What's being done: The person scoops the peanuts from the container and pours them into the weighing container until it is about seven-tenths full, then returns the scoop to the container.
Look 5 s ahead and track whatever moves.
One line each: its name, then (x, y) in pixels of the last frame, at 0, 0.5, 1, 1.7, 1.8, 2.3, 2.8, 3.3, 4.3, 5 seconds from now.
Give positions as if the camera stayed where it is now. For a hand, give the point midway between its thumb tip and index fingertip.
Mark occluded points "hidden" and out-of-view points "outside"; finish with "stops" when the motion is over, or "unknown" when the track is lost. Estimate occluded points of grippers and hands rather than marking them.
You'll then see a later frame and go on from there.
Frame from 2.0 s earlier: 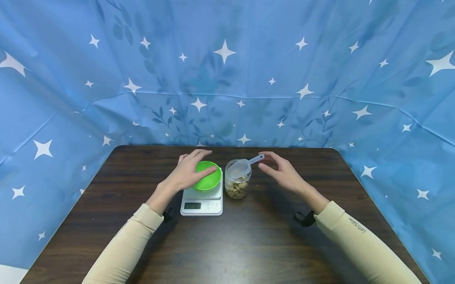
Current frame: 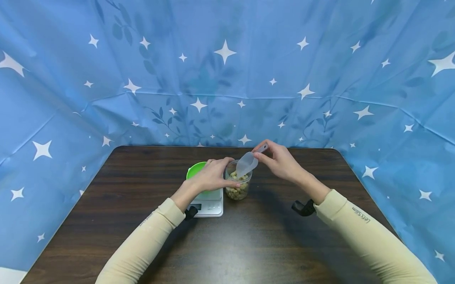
translucent plastic scoop: (250, 161) (248, 162) (244, 168) (244, 170) (244, 170) (240, 167) (240, 170) (239, 170) (241, 166) (246, 165)
right hand: (257, 154) (249, 156) (241, 163) (243, 164) (243, 162) (241, 161) (240, 163) (240, 161) (245, 157) (260, 157)

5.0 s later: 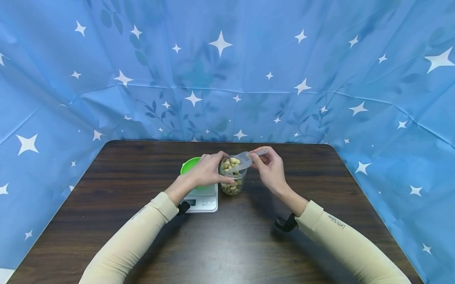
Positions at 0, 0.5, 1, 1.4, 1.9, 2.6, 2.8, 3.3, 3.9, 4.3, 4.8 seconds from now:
translucent plastic scoop: (242, 161) (235, 164) (239, 160) (243, 157) (245, 157) (245, 151) (242, 150) (233, 152) (222, 155) (227, 151) (243, 147)
scoopful of peanuts: (231, 163) (229, 168) (231, 163) (233, 159) (234, 158) (236, 152) (232, 152) (222, 153) (201, 172) (200, 177) (200, 177)
left hand: (235, 169) (235, 170) (235, 169) (236, 169) (236, 167) (223, 164) (217, 164) (202, 169) (200, 171) (200, 172) (208, 165)
right hand: (255, 154) (242, 161) (254, 153) (260, 151) (263, 151) (265, 145) (262, 144) (250, 143) (233, 147) (239, 143) (254, 137)

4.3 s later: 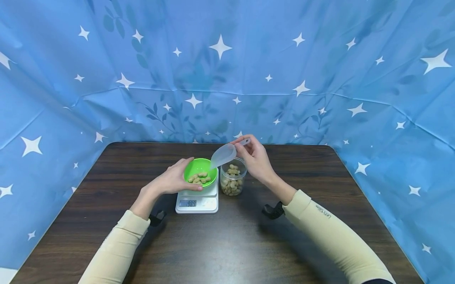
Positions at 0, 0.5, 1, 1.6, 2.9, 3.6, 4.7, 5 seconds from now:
translucent plastic scoop: (227, 152) (242, 148) (245, 153) (239, 160) (231, 168) (234, 164) stops
left hand: (200, 172) (208, 166) (229, 167) (234, 168) stops
right hand: (239, 144) (254, 138) (251, 144) (239, 155) (230, 162) (234, 157) (235, 152) (241, 151)

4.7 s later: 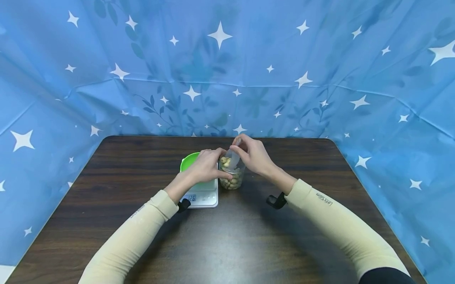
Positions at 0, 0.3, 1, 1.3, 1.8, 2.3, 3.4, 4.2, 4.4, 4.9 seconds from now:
translucent plastic scoop: (233, 158) (236, 157) (240, 156) (240, 156) (241, 154) (242, 154) (247, 152) stops
scoopful of peanuts: (226, 161) (228, 157) (231, 158) (232, 159) (232, 158) (234, 158) (236, 156) (239, 154) stops
right hand: (235, 146) (242, 146) (251, 147) (253, 146) (256, 145) (257, 145) (264, 144) (269, 146) stops

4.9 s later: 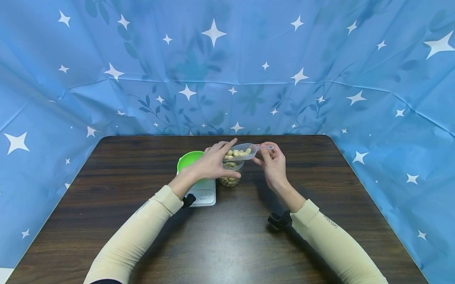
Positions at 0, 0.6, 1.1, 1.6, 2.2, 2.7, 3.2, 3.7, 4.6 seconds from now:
translucent plastic scoop: (246, 151) (247, 150) (245, 146) (235, 143) (223, 146) (221, 144) (236, 139) (239, 143) (234, 157)
scoopful of peanuts: (237, 153) (239, 152) (237, 147) (227, 145) (217, 150) (196, 168) (196, 168) hidden hidden
left hand: (242, 157) (241, 151) (222, 153) (197, 164) (195, 167) (195, 167) (199, 161) (220, 157) (231, 160)
right hand: (265, 145) (266, 146) (265, 141) (255, 137) (239, 137) (235, 135) (251, 128) (247, 133) (230, 154)

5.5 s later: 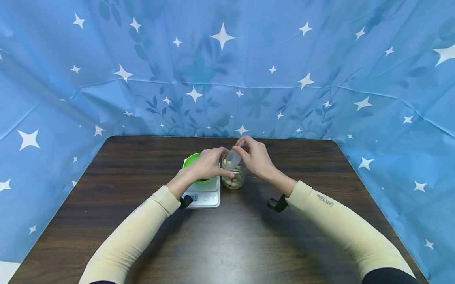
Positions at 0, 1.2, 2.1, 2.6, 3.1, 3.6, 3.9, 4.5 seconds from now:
translucent plastic scoop: (235, 155) (246, 153) (244, 154) (247, 152) (243, 149) (233, 149) (228, 151) (228, 150)
scoopful of peanuts: hidden (233, 157) (231, 156) (234, 153) (229, 151) (218, 153) (214, 156) (205, 169)
left hand: (235, 164) (235, 164) (235, 163) (234, 162) (213, 152) (202, 165) stops
right hand: (238, 147) (263, 145) (263, 148) (268, 147) (263, 143) (249, 142) (243, 142) (241, 141)

